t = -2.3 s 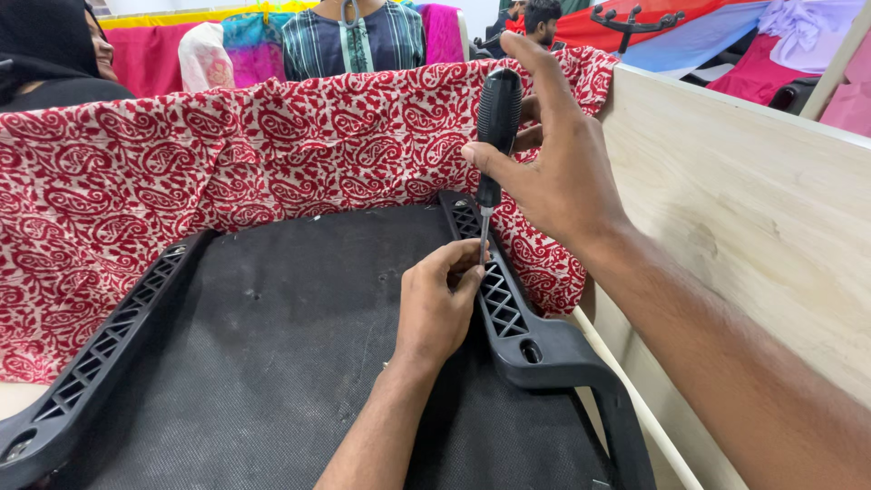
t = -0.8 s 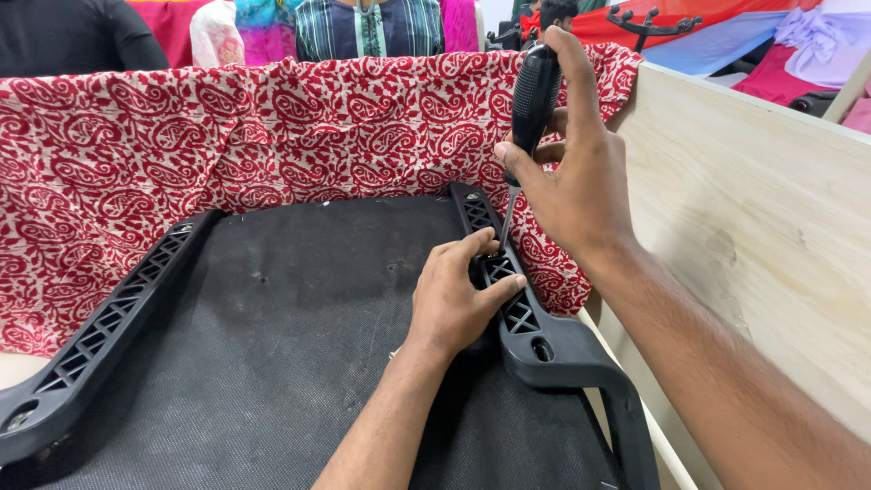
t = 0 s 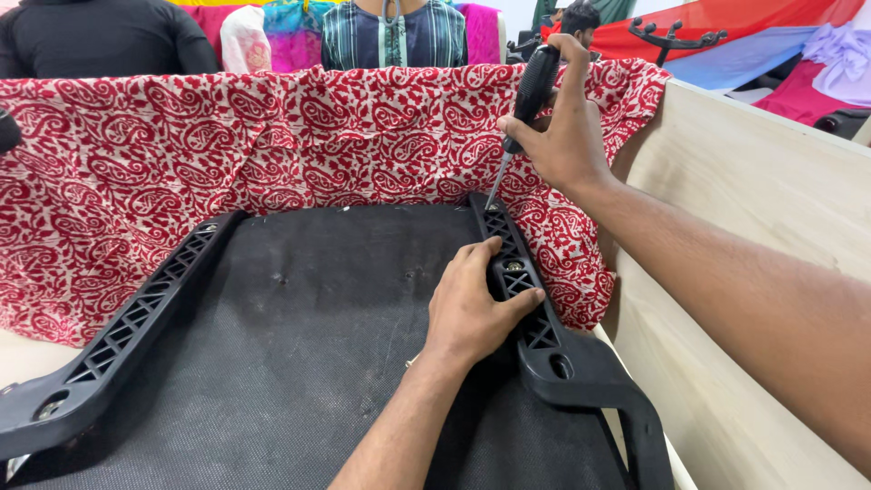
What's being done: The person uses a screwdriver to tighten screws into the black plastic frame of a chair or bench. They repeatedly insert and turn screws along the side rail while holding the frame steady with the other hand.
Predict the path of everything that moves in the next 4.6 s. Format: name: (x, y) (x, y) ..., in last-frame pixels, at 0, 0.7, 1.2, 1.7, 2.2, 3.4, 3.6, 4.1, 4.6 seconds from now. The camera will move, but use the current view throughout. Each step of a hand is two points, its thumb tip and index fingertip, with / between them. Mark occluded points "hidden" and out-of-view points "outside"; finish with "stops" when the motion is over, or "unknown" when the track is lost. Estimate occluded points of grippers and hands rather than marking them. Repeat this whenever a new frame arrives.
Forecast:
black-handled screwdriver: (521, 120) (526, 115) (521, 109) (495, 108) (500, 107) (496, 111) (489, 110) (500, 112) (515, 105)
left hand: (541, 297)/(492, 236) (541, 295)/(495, 241) (538, 293)/(501, 248) (534, 291)/(491, 239) (530, 292)/(489, 236) (517, 282)/(496, 253) (512, 277)/(491, 250) (519, 280)/(501, 252) (518, 270)/(505, 249)
right hand: (502, 119)/(553, 42) (509, 113)/(560, 41) (501, 109)/(550, 27) (477, 110)/(510, 22) (485, 106)/(515, 26) (481, 85)/(517, 39) (475, 95)/(503, 49) (490, 94)/(515, 50) (506, 79)/(520, 36)

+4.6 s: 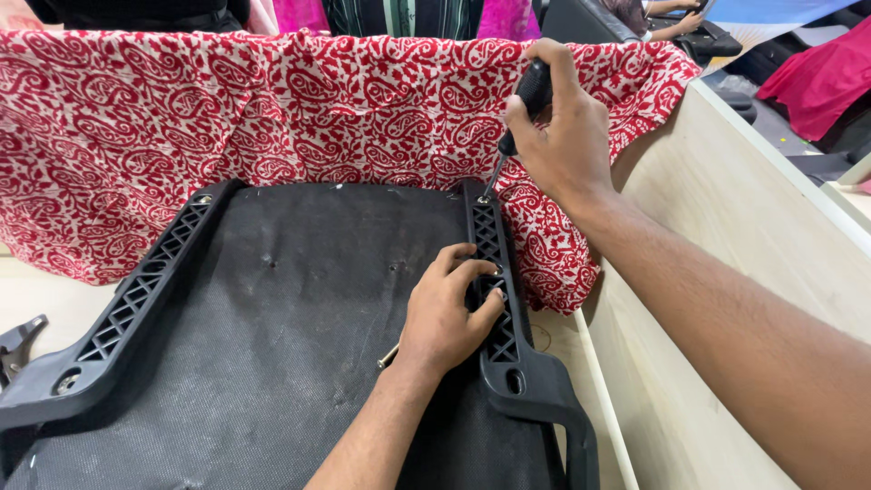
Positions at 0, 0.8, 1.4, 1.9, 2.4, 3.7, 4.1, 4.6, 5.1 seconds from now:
black-handled screwdriver: (517, 125) (513, 117) (501, 123) (503, 121) (502, 121) (477, 134) (481, 132) (474, 137) (489, 129)
left hand: (498, 294)/(490, 268) (493, 292)/(489, 269) (491, 292)/(488, 270) (488, 293)/(485, 269) (488, 291)/(483, 269) (484, 301)/(482, 279) (485, 298)/(481, 275) (483, 300)/(479, 276) (483, 306)/(479, 276)
right hand: (511, 94)/(531, 51) (495, 78)/(522, 33) (494, 77)/(496, 44) (496, 66)/(514, 29) (490, 69)/(504, 45) (465, 101)/(463, 57) (459, 101)/(464, 76) (454, 109)/(456, 69) (479, 91)/(482, 59)

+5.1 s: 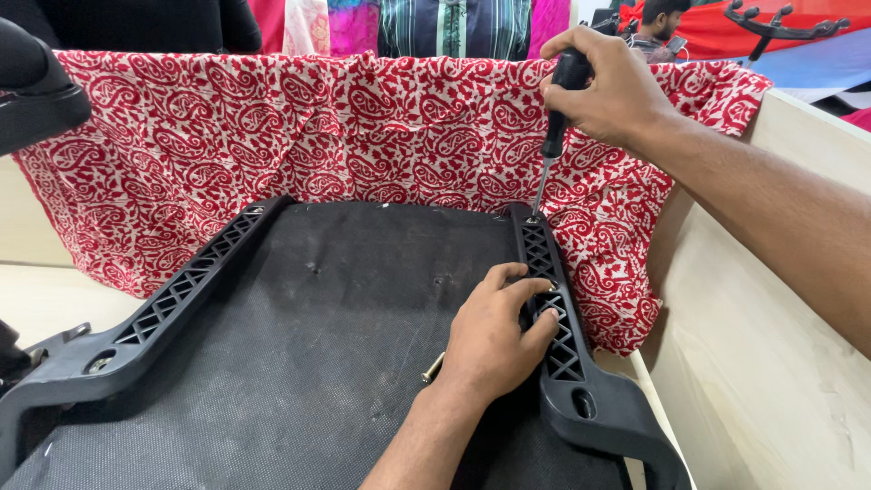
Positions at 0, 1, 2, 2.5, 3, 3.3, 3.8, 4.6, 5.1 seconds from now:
left hand: (550, 317)/(544, 286) (552, 151)/(518, 111) (549, 138)/(542, 110) (554, 147)/(532, 111) (555, 143)/(560, 125) (559, 146)/(568, 130) (562, 147)/(558, 127) (564, 160)/(536, 120) (565, 281)/(526, 246)
right hand: (546, 90)/(550, 59) (526, 79)/(532, 73) (533, 82)/(542, 52) (525, 88)/(534, 52) (535, 83)/(553, 54) (535, 89)/(559, 63) (543, 89)/(554, 57) (534, 104)/(518, 73) (527, 120)/(531, 62)

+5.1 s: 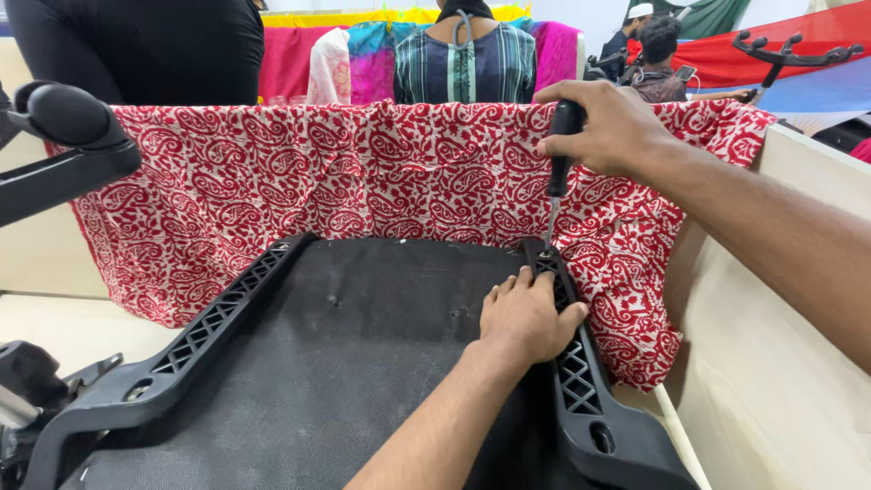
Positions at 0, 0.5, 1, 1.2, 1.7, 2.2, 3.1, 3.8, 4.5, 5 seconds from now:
black-handled screwdriver: (559, 171) (570, 162) (560, 165) (564, 164) (589, 206) stops
left hand: (583, 309)/(544, 273) (640, 405)/(554, 316) (628, 397)/(551, 319) (630, 402)/(552, 316) (628, 399)/(548, 316) (629, 405)/(552, 322) (633, 407)/(556, 320) (598, 367)/(546, 291) (563, 313)/(564, 292) (562, 321)/(562, 292)
right hand: (541, 152)/(544, 99) (557, 123)/(567, 102) (550, 136)/(558, 87) (553, 146)/(562, 87) (577, 165)/(585, 106) (586, 171)/(600, 106) (575, 167)/(588, 99) (562, 152)/(573, 111) (569, 151)/(578, 113) (569, 157)/(590, 119)

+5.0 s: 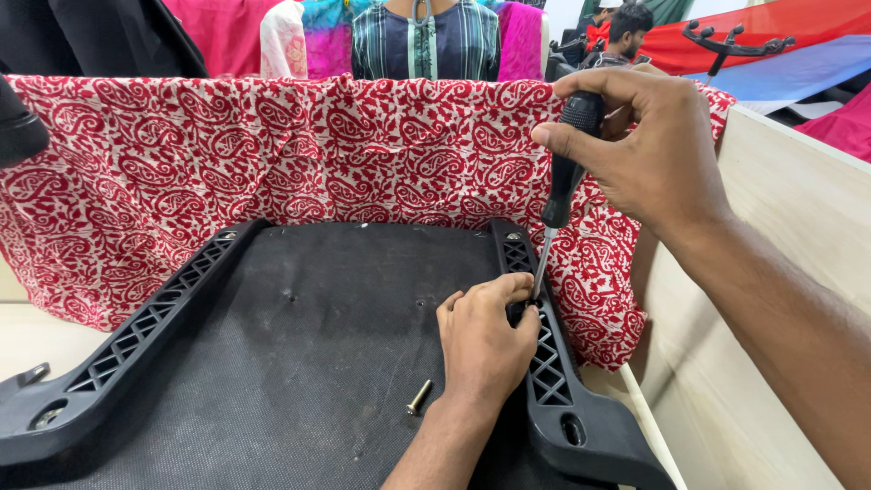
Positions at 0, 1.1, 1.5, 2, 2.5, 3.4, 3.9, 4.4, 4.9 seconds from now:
left hand: (531, 310)/(530, 280) (534, 324)/(499, 268) (549, 252)/(530, 196) (577, 221)/(559, 180) (584, 224)/(549, 202) (576, 215)/(566, 187) (585, 222)/(538, 204) (580, 200)/(562, 181) (575, 213)/(566, 175)
right hand: (537, 138)/(558, 98) (568, 133)/(566, 87) (560, 137)/(545, 92) (563, 109)/(554, 90) (543, 134)/(559, 78) (551, 117)/(545, 90) (542, 119)/(558, 80) (547, 120)/(554, 88) (545, 133)/(569, 89)

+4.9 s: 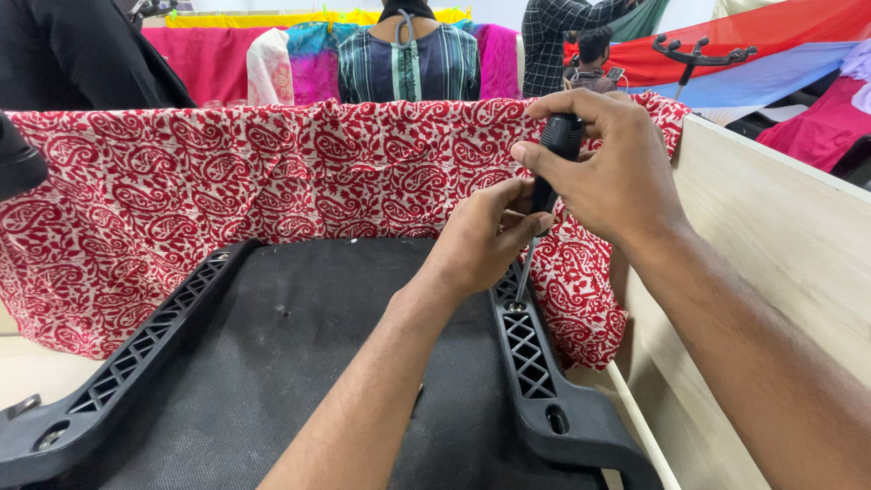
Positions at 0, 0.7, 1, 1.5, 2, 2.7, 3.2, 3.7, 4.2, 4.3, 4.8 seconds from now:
black-handled screwdriver: (543, 200) (541, 202) (541, 199) (541, 201) (548, 201) (542, 197) (532, 199) (525, 198) (536, 196) stops
left hand: (549, 220)/(540, 185) (550, 224)/(531, 193) (547, 228)/(537, 201) (526, 311)/(523, 273) (577, 359)/(507, 271) (562, 348)/(507, 273) (558, 345)/(496, 274) (558, 344)/(495, 273) (556, 336)/(506, 276) stops
right hand: (513, 149)/(532, 108) (512, 153)/(534, 127) (513, 145)/(535, 126) (500, 155)/(533, 119) (523, 148)/(548, 119) (539, 144)/(532, 112) (515, 144)/(525, 111) (505, 141)/(509, 108) (523, 139)/(529, 101) (514, 149)/(522, 106) (530, 138)/(523, 108)

